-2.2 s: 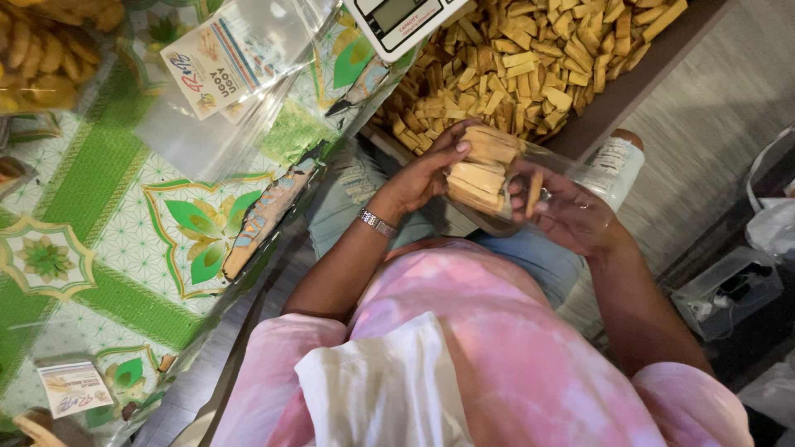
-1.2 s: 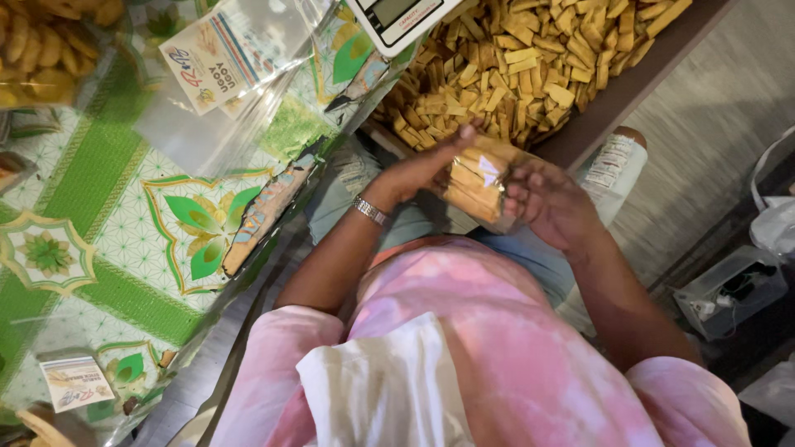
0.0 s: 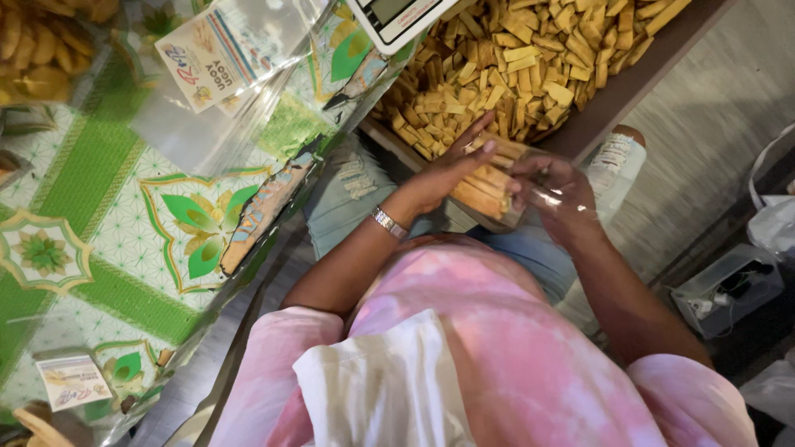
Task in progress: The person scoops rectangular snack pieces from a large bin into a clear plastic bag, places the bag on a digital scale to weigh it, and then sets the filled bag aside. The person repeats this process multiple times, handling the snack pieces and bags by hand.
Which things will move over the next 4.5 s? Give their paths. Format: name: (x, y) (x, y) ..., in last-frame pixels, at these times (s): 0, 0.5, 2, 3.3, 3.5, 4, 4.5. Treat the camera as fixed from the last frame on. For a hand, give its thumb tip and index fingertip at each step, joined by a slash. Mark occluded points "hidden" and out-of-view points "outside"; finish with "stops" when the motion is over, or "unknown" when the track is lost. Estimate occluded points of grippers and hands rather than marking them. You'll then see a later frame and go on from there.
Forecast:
clear plastic bag of snack sticks: (499, 181) (495, 179) (498, 177) (496, 171) stops
left hand: (488, 143)/(492, 117) (480, 132)/(483, 121) (480, 145)/(485, 120) (466, 123)/(480, 126) (464, 120)/(479, 118) (459, 124)/(475, 110) (460, 121)/(469, 106)
right hand: (518, 188)/(521, 175) (504, 197)/(508, 186) (511, 191)/(518, 184) (548, 184)/(546, 177) (538, 187)/(535, 181) (531, 191)/(533, 186) (520, 191)/(526, 187)

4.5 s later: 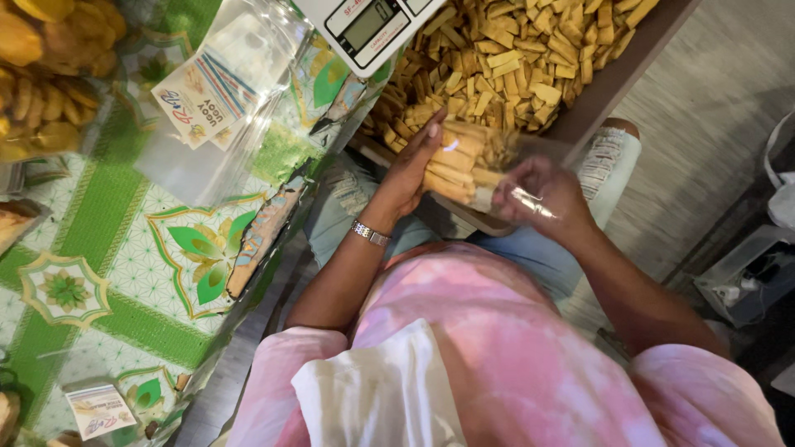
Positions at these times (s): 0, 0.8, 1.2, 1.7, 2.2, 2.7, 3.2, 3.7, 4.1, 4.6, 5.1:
clear plastic bag of snack sticks: (479, 166) (477, 151) (478, 159) (475, 158) (482, 153) (476, 157) (496, 145) (486, 145) (485, 145) (477, 168) (473, 174)
left hand: (437, 128)/(448, 113) (439, 113)/(449, 102) (440, 122)/(442, 108) (439, 120)/(455, 116) (449, 119)/(466, 122) (454, 129)/(453, 112) (452, 115)/(459, 92) (455, 124)/(457, 84) (439, 115)/(463, 93) (450, 135)/(465, 116) (435, 143)/(462, 130)
right hand: (507, 188)/(513, 183) (522, 151)/(524, 151) (523, 153)/(522, 156) (514, 155)/(513, 153) (503, 168)/(501, 158) (501, 169)/(503, 151) (502, 161)/(500, 148) (503, 160)/(503, 146) (524, 157)/(521, 160) (488, 178)/(487, 178) (491, 203)/(472, 189)

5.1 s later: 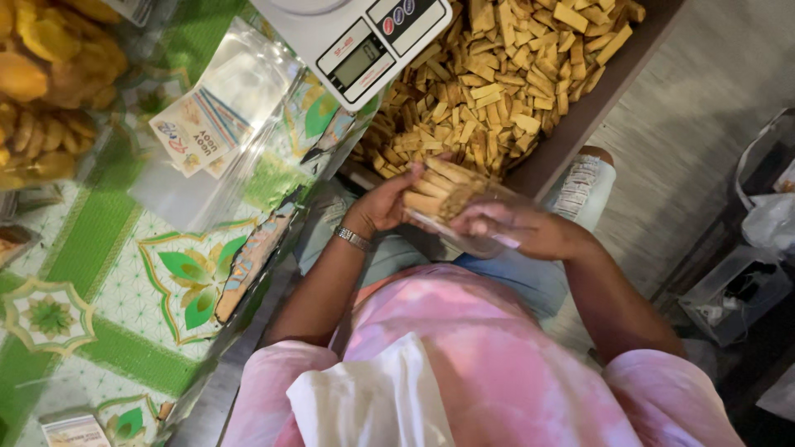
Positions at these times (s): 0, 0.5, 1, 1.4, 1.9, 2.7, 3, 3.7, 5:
clear plastic bag of snack sticks: (457, 201) (455, 163) (454, 154) (460, 164) (451, 146) (455, 181) (441, 187) (427, 145) (447, 183)
left hand: (420, 171)/(447, 158) (396, 152)/(413, 129) (379, 133)/(414, 117) (408, 146)/(423, 122) (382, 136)/(409, 122) (420, 157)/(425, 126) (412, 165)/(426, 139) (360, 144)/(399, 137) (405, 151)/(426, 131)
right hand: (473, 230)/(456, 216) (510, 78)/(508, 80) (561, 33)/(566, 17) (517, 42)/(527, 19) (581, 79)/(587, 59) (473, 186)/(479, 177) (464, 191)/(464, 192) (494, 120)/(489, 117) (485, 196)/(475, 178)

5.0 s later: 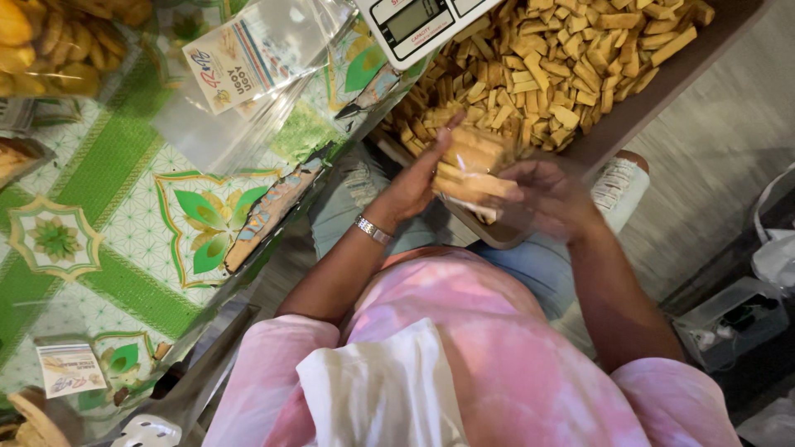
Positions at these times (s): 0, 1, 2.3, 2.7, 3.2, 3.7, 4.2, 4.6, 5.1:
clear plastic bag of snack sticks: (479, 174) (465, 143) (502, 184) (501, 193) (500, 190) (499, 188) (499, 193) (501, 196) (505, 196)
left hand: (444, 133)/(468, 117) (439, 142)/(472, 147) (478, 218)/(483, 144) (476, 218)/(491, 153) (479, 216)/(488, 148) (478, 211)/(487, 149) (478, 216)/(488, 151) (475, 218)/(491, 155) (481, 219)/(495, 155)
right hand: (517, 193)/(509, 174) (488, 218)/(521, 141) (525, 91)/(537, 77) (541, 89)/(546, 72) (529, 95)/(535, 83) (513, 70)/(533, 45) (547, 107)/(561, 77) (530, 140)/(541, 120) (534, 98)/(554, 76)

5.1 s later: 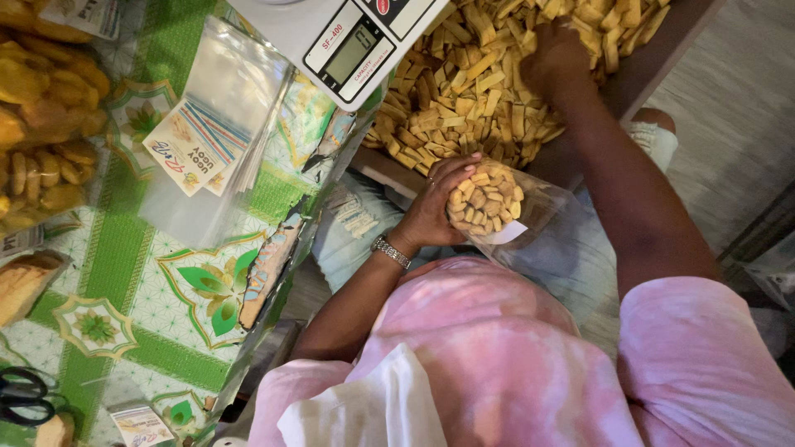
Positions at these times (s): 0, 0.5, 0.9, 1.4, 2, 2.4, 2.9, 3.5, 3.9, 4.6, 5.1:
clear plastic bag of snack sticks: (499, 206) (500, 208) (495, 207) (495, 207) (483, 226) (457, 240) (446, 236) (444, 214) (443, 230) (382, 251) (352, 223)
handful of yellow snack sticks: hidden (513, 54) (497, 60) (498, 55) (487, 50) (443, 81) (394, 116) (481, 238) (439, 261) (376, 239) (341, 214)
left hand: (482, 231)/(473, 169) (478, 230)/(472, 171) (479, 229)/(470, 171) (477, 232)/(470, 170) (472, 257)/(452, 184) (457, 258)/(422, 204) (445, 268)/(403, 199) (442, 239)/(403, 190) (451, 265)/(410, 202) (342, 237)/(340, 194) (313, 209)/(301, 167)
right hand: (524, 61)/(542, 28) (505, 72)/(528, 53) (499, 76)/(511, 55) (489, 77)/(497, 43) (476, 73)/(490, 42) (381, 124)/(383, 99) (383, 140)/(394, 102) (481, 270)/(447, 217) (486, 286)/(452, 228) (506, 140)/(509, 124) (479, 142)/(520, 102)

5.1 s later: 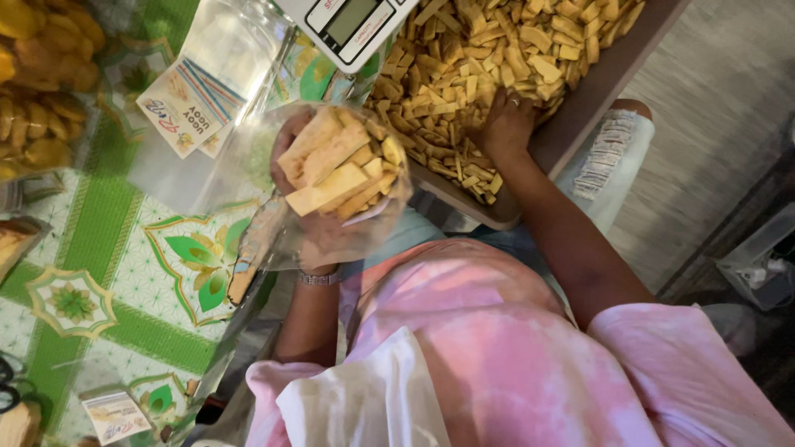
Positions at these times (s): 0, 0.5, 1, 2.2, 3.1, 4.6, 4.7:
clear plastic bag of snack sticks: (338, 174) (322, 181) (321, 177) (314, 169) (309, 178) (375, 155) (377, 151)
handful of yellow snack sticks: (327, 164) (311, 172) (311, 169) (297, 166) (292, 178) (350, 159) (359, 153)
handful of yellow snack sticks: hidden (475, 106) (471, 94) (453, 102) (417, 48) (520, 50) (565, 77)
left hand: (298, 153)/(287, 114) (305, 164)/(278, 122) (318, 170)/(276, 124) (365, 188)/(273, 137) (279, 160)/(320, 135) (379, 201)/(300, 124) (383, 202)/(302, 133)
right hand: (464, 124)/(504, 85) (455, 116)/(490, 89) (457, 96)/(479, 100) (451, 115)/(452, 97) (408, 57)/(423, 33) (493, 93)/(493, 66) (497, 145)/(517, 107)

